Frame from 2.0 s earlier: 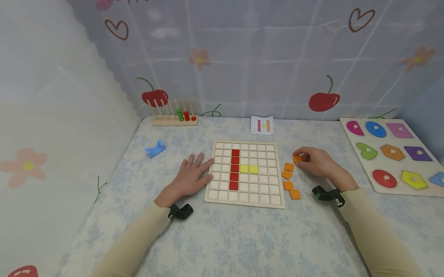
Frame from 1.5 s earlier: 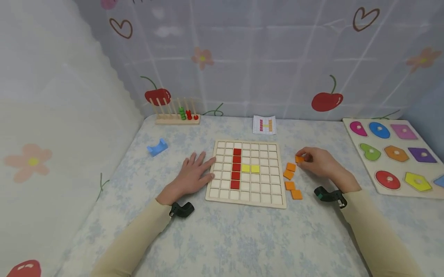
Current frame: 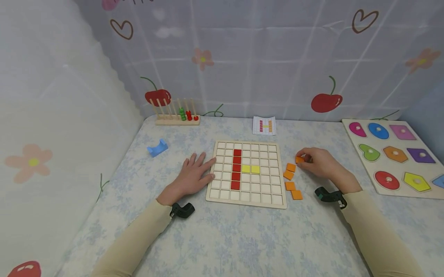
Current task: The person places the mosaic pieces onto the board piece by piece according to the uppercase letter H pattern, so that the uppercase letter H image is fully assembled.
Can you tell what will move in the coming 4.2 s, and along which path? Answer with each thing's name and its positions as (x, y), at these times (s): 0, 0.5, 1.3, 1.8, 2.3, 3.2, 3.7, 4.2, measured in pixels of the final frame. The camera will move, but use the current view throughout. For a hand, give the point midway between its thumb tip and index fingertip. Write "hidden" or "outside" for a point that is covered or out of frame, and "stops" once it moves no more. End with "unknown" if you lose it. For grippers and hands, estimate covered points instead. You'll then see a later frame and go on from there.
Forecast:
orange square mosaic tile: (300, 160) (295, 158) (267, 153) (264, 154) stops
right hand: (299, 161) (294, 160) (266, 154) stops

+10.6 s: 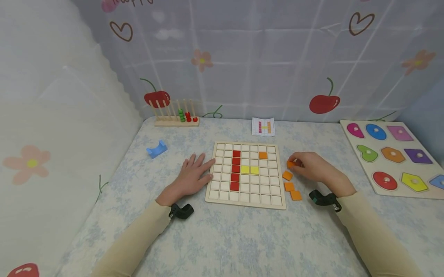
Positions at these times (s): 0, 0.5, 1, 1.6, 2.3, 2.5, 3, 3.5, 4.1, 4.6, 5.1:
orange square mosaic tile: (291, 165) (291, 165) (288, 164) (271, 162) (265, 161) stops
right hand: (291, 166) (291, 166) (289, 165) (272, 163) (265, 162) stops

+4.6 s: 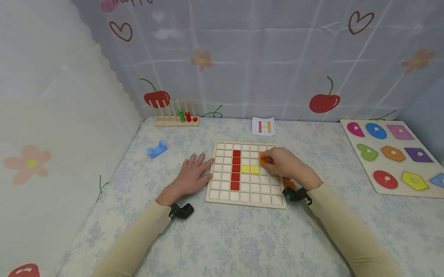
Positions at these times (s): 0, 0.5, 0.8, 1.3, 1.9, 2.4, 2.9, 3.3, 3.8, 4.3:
right hand: (264, 162) (265, 162) (273, 162) (289, 168) (292, 173) stops

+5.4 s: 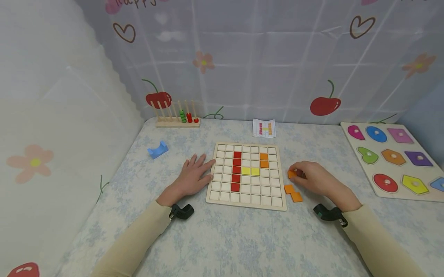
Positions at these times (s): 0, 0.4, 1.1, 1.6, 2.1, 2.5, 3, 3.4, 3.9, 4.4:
orange square mosaic tile: (291, 175) (291, 174) (269, 168) (266, 169) (265, 171) stops
right hand: (292, 176) (291, 176) (270, 171) (266, 171) (264, 172) (264, 172) (264, 172) (263, 173) (264, 173) (276, 177)

